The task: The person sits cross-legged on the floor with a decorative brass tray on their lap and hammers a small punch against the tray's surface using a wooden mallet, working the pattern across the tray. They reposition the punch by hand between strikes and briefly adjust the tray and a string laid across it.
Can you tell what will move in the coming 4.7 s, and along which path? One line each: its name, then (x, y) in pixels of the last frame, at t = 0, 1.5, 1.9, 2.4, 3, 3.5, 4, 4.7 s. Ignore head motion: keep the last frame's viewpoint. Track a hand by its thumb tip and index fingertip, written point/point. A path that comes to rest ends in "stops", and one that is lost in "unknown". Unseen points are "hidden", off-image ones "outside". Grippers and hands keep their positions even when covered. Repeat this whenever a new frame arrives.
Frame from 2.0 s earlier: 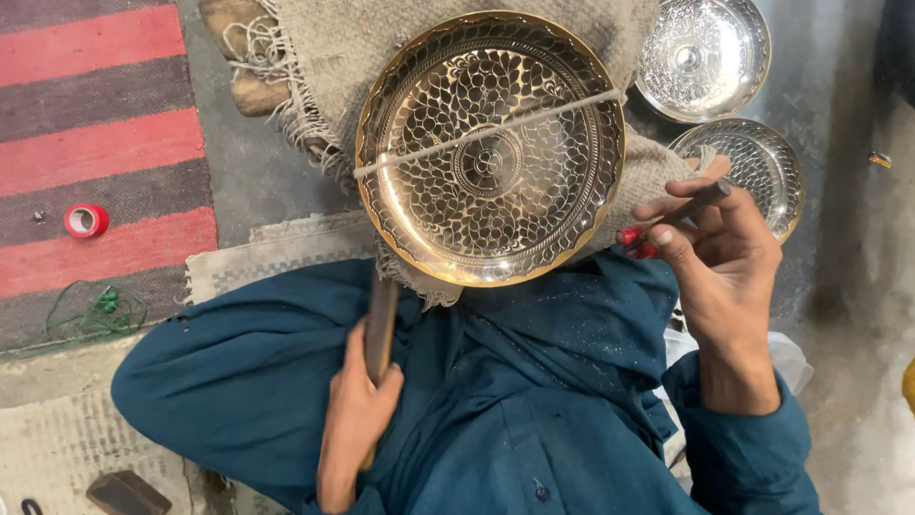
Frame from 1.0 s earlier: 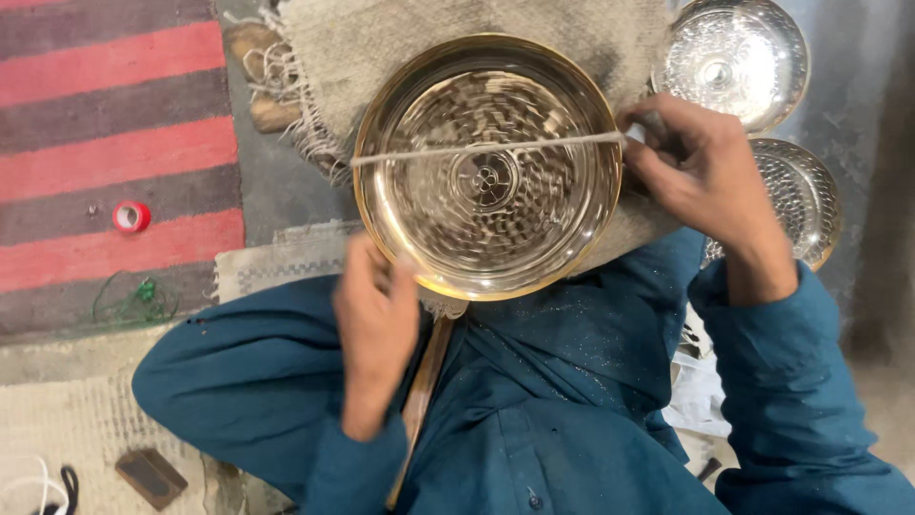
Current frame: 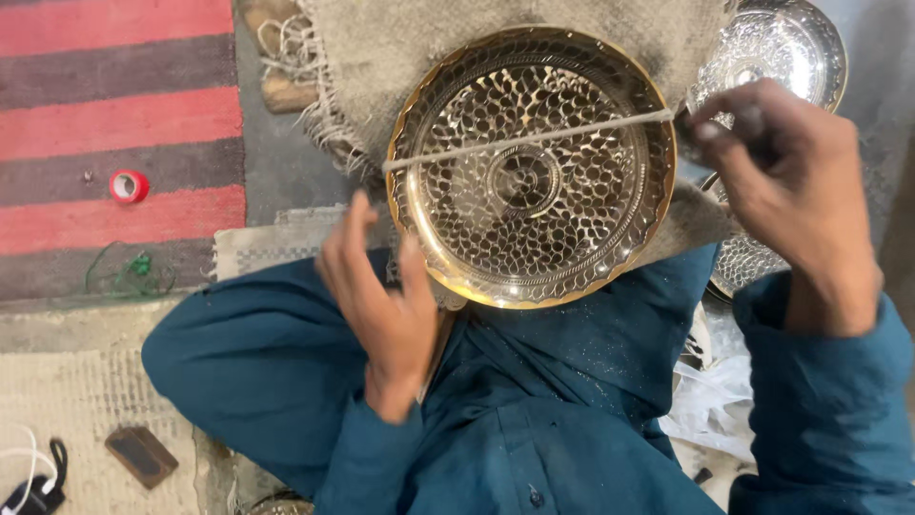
wooden mallet stick: (436, 358) (387, 384) (315, 332) (333, 259) (326, 245) (320, 242) (334, 210) (336, 204)
small metal punch with red tip: (711, 130) (484, 221) (473, 209) stops
left hand: (415, 242)/(380, 201) (390, 397)/(376, 377) (358, 373)/(336, 339) (354, 309)/(335, 260) (338, 278)/(336, 183) (332, 268)/(331, 178) (325, 258)/(330, 172) (323, 253)/(335, 165)
right hand: (707, 131)/(700, 118) (488, 252)/(477, 229) (479, 233)/(464, 202) (478, 233)/(469, 196) stops

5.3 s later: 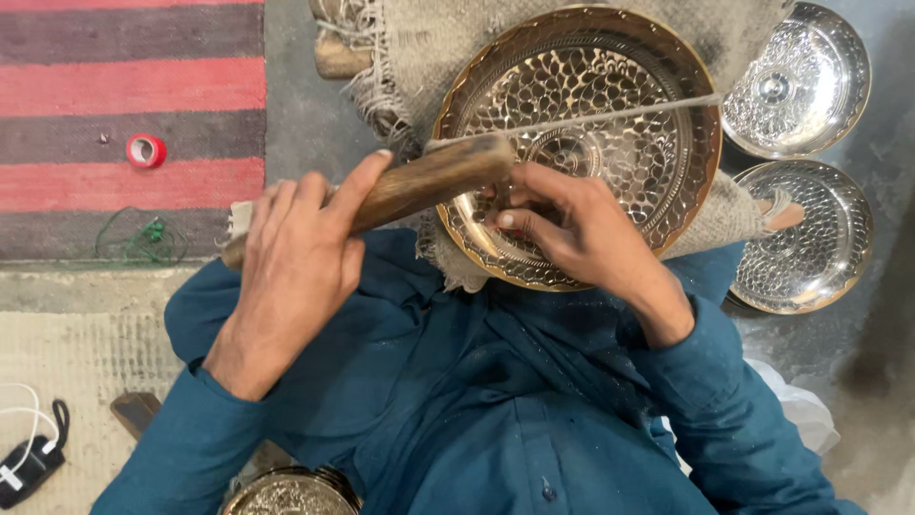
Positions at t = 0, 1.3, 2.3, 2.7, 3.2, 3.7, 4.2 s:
wooden mallet stick: (372, 202) (377, 213) (399, 209) (392, 187) (387, 194) (386, 202) (344, 194)
left hand: (353, 236)/(371, 141) (366, 266)/(350, 176) (376, 248)/(385, 164) (372, 242)/(381, 156) (366, 240)/(374, 154) (373, 254)/(370, 159) (357, 255)/(353, 161)
right hand: (508, 219)/(496, 185) (516, 223)/(506, 182) (523, 219)/(515, 187) (524, 218)/(517, 183) (521, 220)/(504, 187) (515, 214)/(503, 178) (501, 226)/(489, 189)

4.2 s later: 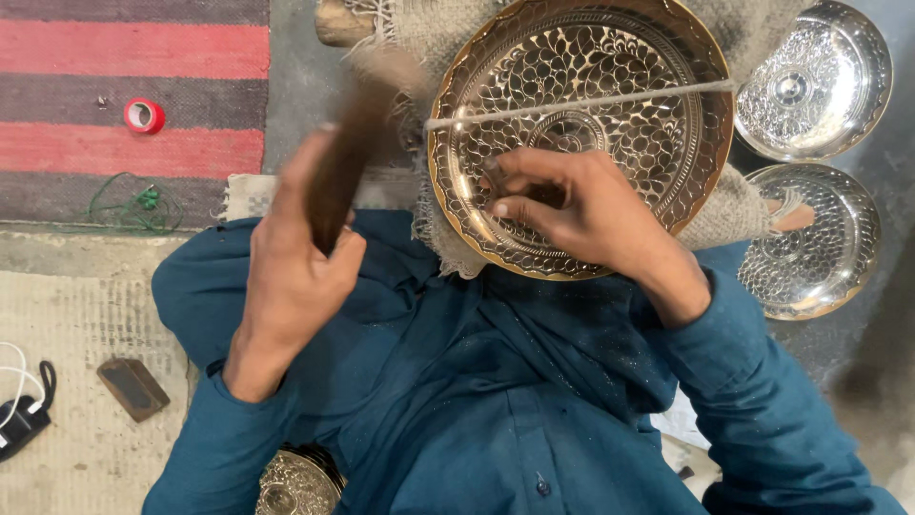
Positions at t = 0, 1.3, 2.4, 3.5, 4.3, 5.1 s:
wooden mallet stick: (340, 169) (385, 205) (375, 192) (329, 172) (389, 281) (383, 245)
small metal punch with red tip: (495, 183) (519, 187) (517, 186) (495, 190) (481, 191) (475, 190)
left hand: (351, 233)/(350, 134) (374, 246)/(385, 148) (364, 225)/(381, 139) (356, 235)/(360, 145) (419, 326)/(384, 273) (379, 293)/(356, 222)
right hand: (500, 212)/(491, 174) (516, 214)/(522, 185) (524, 211)/(511, 177) (503, 218)/(494, 184) (495, 221)/(475, 188) (487, 224)/(460, 191)

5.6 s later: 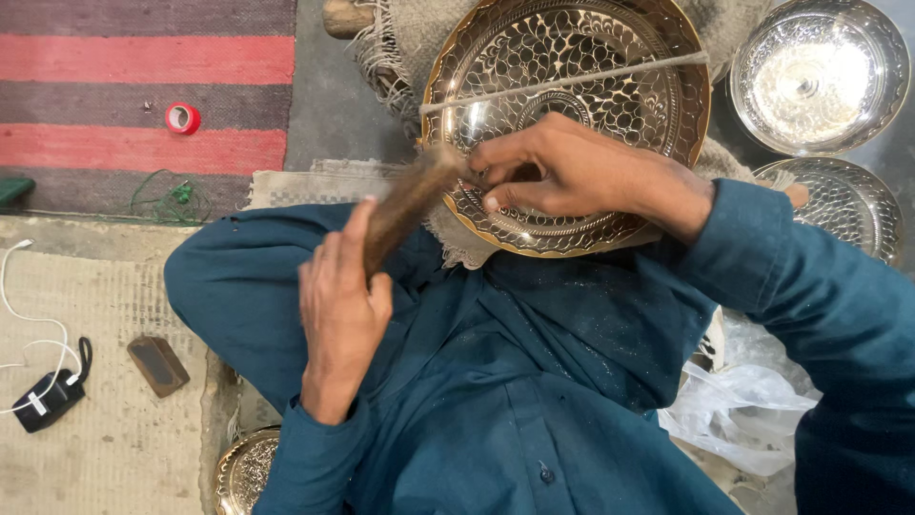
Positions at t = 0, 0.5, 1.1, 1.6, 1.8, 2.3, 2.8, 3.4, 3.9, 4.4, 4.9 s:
wooden mallet stick: (389, 229) (365, 220) (369, 213) (391, 221) (378, 218) (370, 251) (348, 258) (416, 269) (401, 260) (399, 254) (393, 247)
small metal punch with red tip: (476, 179) (476, 180) (478, 179) (483, 176) (470, 180) (472, 193) (464, 197) (475, 195) stops
left hand: (377, 265)/(349, 193) (369, 260)/(352, 189) (376, 254)/(359, 181) (379, 259)/(372, 187) (392, 264)/(359, 196) (408, 286)/(356, 231) (375, 280)/(349, 217) (441, 308)/(402, 250) (414, 300)/(373, 241) (403, 294)/(370, 231) (395, 284)/(357, 225)

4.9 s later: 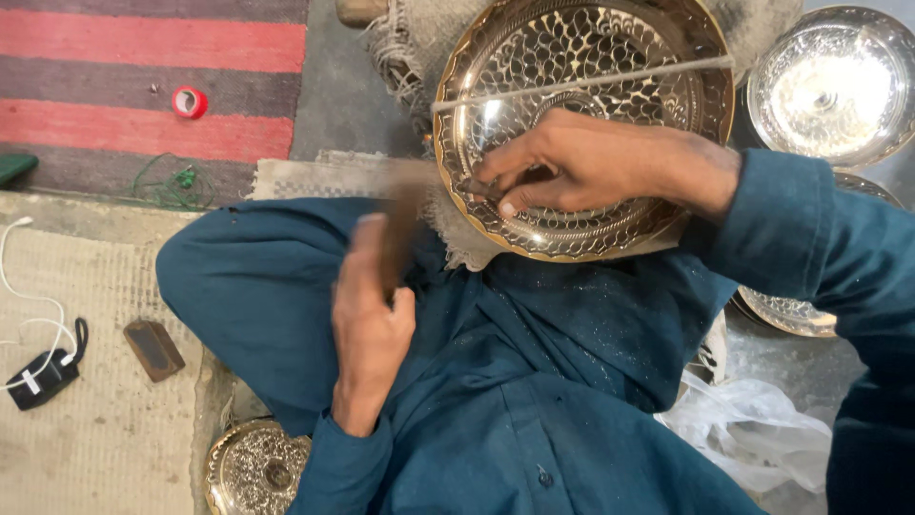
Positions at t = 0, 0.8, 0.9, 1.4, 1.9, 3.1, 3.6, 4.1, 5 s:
wooden mallet stick: (395, 243) (402, 240) (377, 237) (406, 238) (413, 265) (376, 280) (365, 267) (367, 265) (408, 356)
small metal punch with red tip: (483, 190) (493, 192) (488, 190) (491, 188) (480, 201) (474, 211) (561, 132) (810, 115) (766, 113)
left hand: (394, 281)/(359, 219) (393, 275)/(366, 208) (391, 275)/(372, 207) (396, 281)/(382, 207) (441, 309)/(399, 251) (405, 301)/(368, 247) (414, 298)/(374, 258) (409, 297)/(380, 254) (474, 261)/(458, 264)
right hand: (492, 219)/(458, 185) (510, 219)/(483, 197) (504, 217)/(472, 188) (507, 218)/(476, 195) (503, 223)/(467, 207) (503, 230)/(464, 215) (540, 147)/(535, 135) (777, 115)/(779, 128) (732, 111)/(729, 83)

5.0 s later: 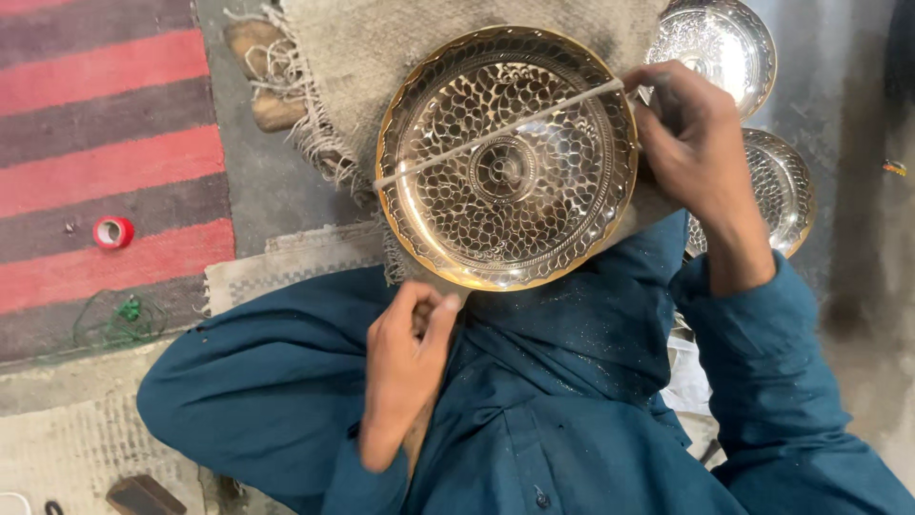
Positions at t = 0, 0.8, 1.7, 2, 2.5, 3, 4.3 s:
wooden mallet stick: (420, 425) (420, 425) (337, 391) (344, 344) (373, 284) (369, 271) (361, 260)
small metal punch with red tip: (661, 100) (709, 112) (467, 225) (465, 219) (460, 222) stops
left hand: (454, 300)/(440, 306) (373, 291)/(367, 271) (345, 406)/(340, 380) (392, 377)/(354, 326) (373, 326)/(351, 258) (361, 320)/(344, 238) (354, 301)/(328, 227)
right hand: (633, 105)/(623, 84) (695, 132)/(706, 117) (480, 253)/(457, 232) (477, 250)/(464, 221) (472, 254)/(453, 222) (471, 255)/(459, 228) (475, 254)/(451, 226)

